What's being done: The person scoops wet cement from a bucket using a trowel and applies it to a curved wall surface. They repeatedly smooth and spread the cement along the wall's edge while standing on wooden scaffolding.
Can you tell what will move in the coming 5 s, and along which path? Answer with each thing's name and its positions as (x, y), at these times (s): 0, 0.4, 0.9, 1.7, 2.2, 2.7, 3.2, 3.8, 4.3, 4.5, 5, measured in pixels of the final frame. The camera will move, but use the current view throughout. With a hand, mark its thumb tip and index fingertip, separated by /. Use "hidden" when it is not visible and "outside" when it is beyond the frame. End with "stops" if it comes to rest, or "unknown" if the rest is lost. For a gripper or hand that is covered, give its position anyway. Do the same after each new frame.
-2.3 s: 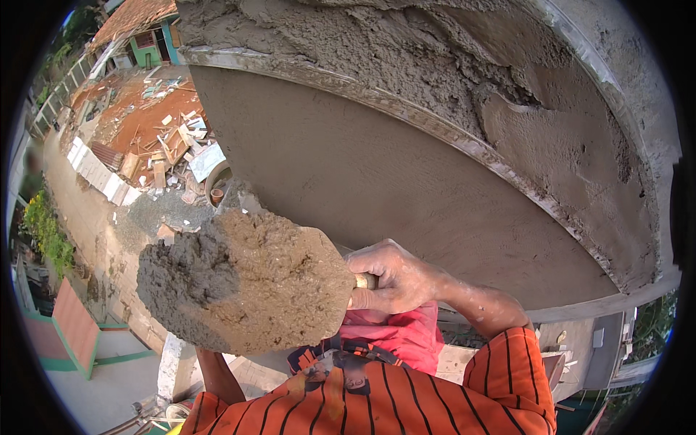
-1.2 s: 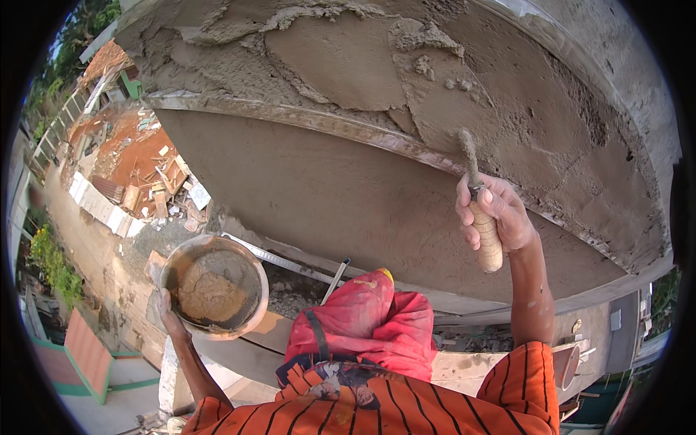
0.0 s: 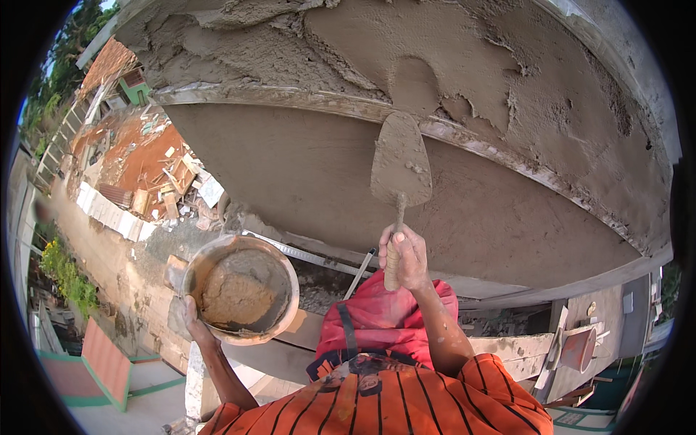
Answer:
wooden-handled cement trowel: (401, 174) (459, 124) (420, 115) (545, 78) (509, 44) (505, 17) (592, 71) (269, 274) (280, 302) (285, 307) (261, 270)
small cement-stained mortar bucket: (240, 290) (239, 288) (239, 284) (238, 285) (241, 288) (243, 285) (248, 282) (246, 295) (247, 295) (247, 296) (251, 306)
left hand: (188, 297)/(191, 285) (186, 294)/(187, 282) (188, 289)/(192, 275) (188, 291)/(188, 280) (190, 293)/(193, 279) (194, 291)/(194, 279) (197, 286)/(198, 273) (199, 298)/(197, 283) (224, 297)/(220, 277) (222, 300)/(218, 281) (205, 300)/(208, 288)
right hand: (399, 231)/(383, 242) (429, 191)/(413, 199) (421, 198)/(426, 209) (572, 131)/(551, 156) (531, 134)/(557, 131) (550, 74)/(572, 102) (610, 131)/(617, 136) (330, 301)/(330, 284) (300, 303)/(305, 287) (305, 318)/(312, 302) (290, 296)/(298, 279)

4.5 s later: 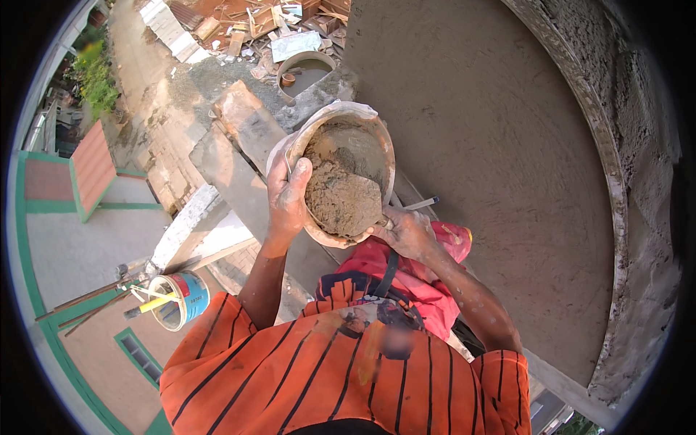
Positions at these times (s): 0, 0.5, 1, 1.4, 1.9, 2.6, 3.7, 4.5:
wooden-handled cement trowel: (350, 204) (379, 159) (613, 63) hidden (534, 49) (560, 162) (408, 181) (358, 191)
small cement-stained mortar bucket: (337, 174) (324, 186) (329, 165) (328, 165) (334, 160) (327, 161) (332, 172) (342, 176)
left hand: (305, 163)/(308, 138) (275, 150)/(282, 137) (274, 151)/(279, 136) (275, 147)/(274, 132) (278, 135)/(285, 124) (266, 141)/(272, 128) (291, 149)/(298, 130) (314, 166)/(315, 138)
right hand: (368, 230)/(379, 215) (402, 209)/(405, 192) (619, 125)/(592, 126) (673, 185)/(650, 172) (505, 112)/(497, 124) (525, 211)/(510, 207) (446, 210)/(455, 195) (372, 226)/(382, 207)

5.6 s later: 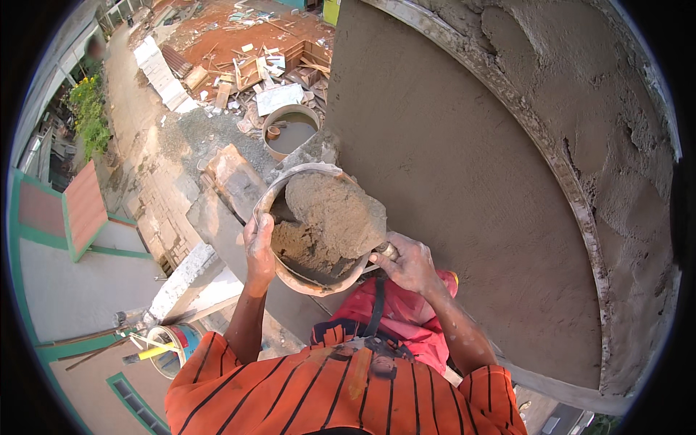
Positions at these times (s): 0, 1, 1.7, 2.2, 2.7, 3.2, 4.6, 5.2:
wooden-handled cement trowel: (346, 220) (502, 64) (348, 253) (487, 77) (424, 48) (369, 232) (408, 4) (417, 120)
left hand: (265, 214)/(274, 205) (267, 214)/(276, 197) (261, 211)/(267, 198) (265, 212)/(271, 196) (264, 211)/(272, 194) (271, 213)/(278, 196) (275, 204)/(284, 189) (271, 209)/(278, 193)
right hand: (373, 257)/(380, 237) (497, 123)/(472, 125) (378, 277)/(386, 272) (463, 128)/(430, 136) (406, 94)/(390, 115) (413, 249)/(416, 231) (404, 35)/(390, 48) (410, 177)/(407, 173)

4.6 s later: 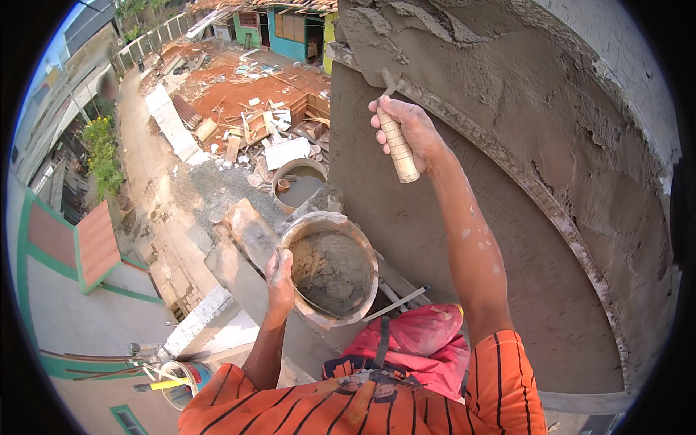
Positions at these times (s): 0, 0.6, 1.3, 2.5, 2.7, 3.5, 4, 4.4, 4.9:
wooden-handled cement trowel: (381, 71) (403, 171) (341, 281) (509, 65) (546, 85) (355, 280) (350, 287) (349, 233) (322, 55)
small cement-stained mortar bucket: (327, 269) (321, 271) (327, 274) (323, 271) (323, 269) (322, 272) (326, 272) (308, 273) (312, 269)
left hand: (285, 253)/(292, 240) (281, 257)/(287, 244) (296, 264)/(300, 248) (283, 256)/(291, 243) (281, 255)/(289, 242) (286, 260)/(291, 248) (293, 259)/(299, 246) (262, 262)/(273, 251) (262, 255)/(274, 244)
right hand: (380, 100)/(371, 112) (401, 222)/(399, 219) (368, 297)/(371, 282) (530, 116)/(503, 118) (560, 140)/(537, 135) (393, 293)/(389, 276) (371, 307)/(374, 292) (371, 267)/(378, 252) (322, 122)/(336, 100)

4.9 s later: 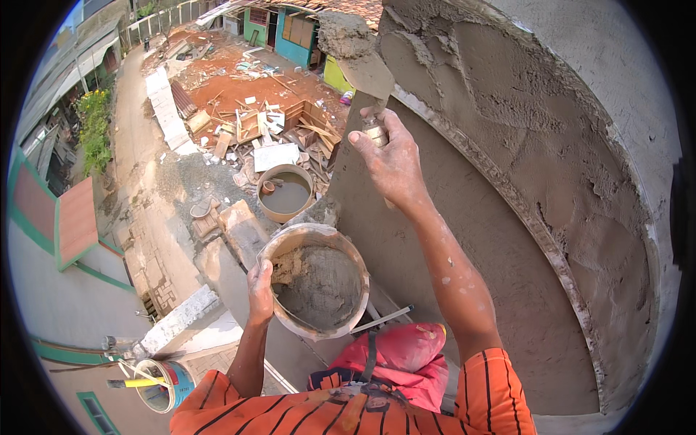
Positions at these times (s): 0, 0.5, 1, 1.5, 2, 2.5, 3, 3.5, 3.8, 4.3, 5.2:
wooden-handled cement trowel: (364, 71) (434, 64) (498, 70) (539, 125) (355, 287) (334, 295) (360, 233) (330, 284) (369, 298) (341, 317) (375, 122)
small cement-stained mortar bucket: (313, 282) (314, 280) (299, 279) (287, 284) (316, 286) (336, 291) (305, 282) (294, 287) (304, 286) (316, 287) (301, 294)
left hand: (265, 262)/(276, 251) (263, 261)/(273, 251) (245, 263)/(258, 253) (231, 269)/(246, 258) (281, 272)/(287, 259) (315, 280)/(319, 257) (249, 266)/(259, 255) (239, 267)/(253, 254) (268, 269)/(279, 249) (299, 271)/(308, 249) (245, 200)/(238, 195)
right hand: (355, 138)/(368, 117) (432, 93)/(421, 100) (507, 103)/(487, 105) (506, 206)/(502, 187) (391, 317)/(393, 300) (358, 318)/(359, 302) (374, 279)/(381, 262) (379, 294)/(372, 279) (410, 297)/(401, 286) (366, 335)/(365, 320) (375, 186)/(391, 176)

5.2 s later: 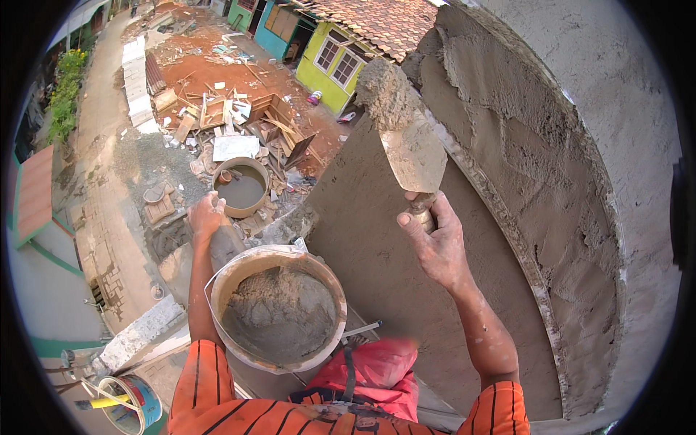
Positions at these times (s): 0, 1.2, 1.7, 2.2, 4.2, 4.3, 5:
wooden-handled cement trowel: (411, 150) (465, 88) (503, 59) (432, 45) (552, 78) (568, 73) (311, 320)
small cement-stained mortar bucket: (277, 309) (289, 326) (290, 329) (290, 329) (287, 329) (288, 331) (281, 310)
left hand: (223, 200)/(215, 193) (223, 200)/(215, 208) (222, 202)/(213, 210) (224, 201)/(215, 207) (223, 200)/(215, 207) (224, 200)/(217, 207) (230, 236)/(267, 225)
right hand: (403, 218)/(415, 209) (495, 120)/(482, 141) (521, 121)/(527, 126) (473, 30)/(480, 18) (583, 126)/(577, 135) (591, 133)/(584, 137) (367, 336)/(365, 320)

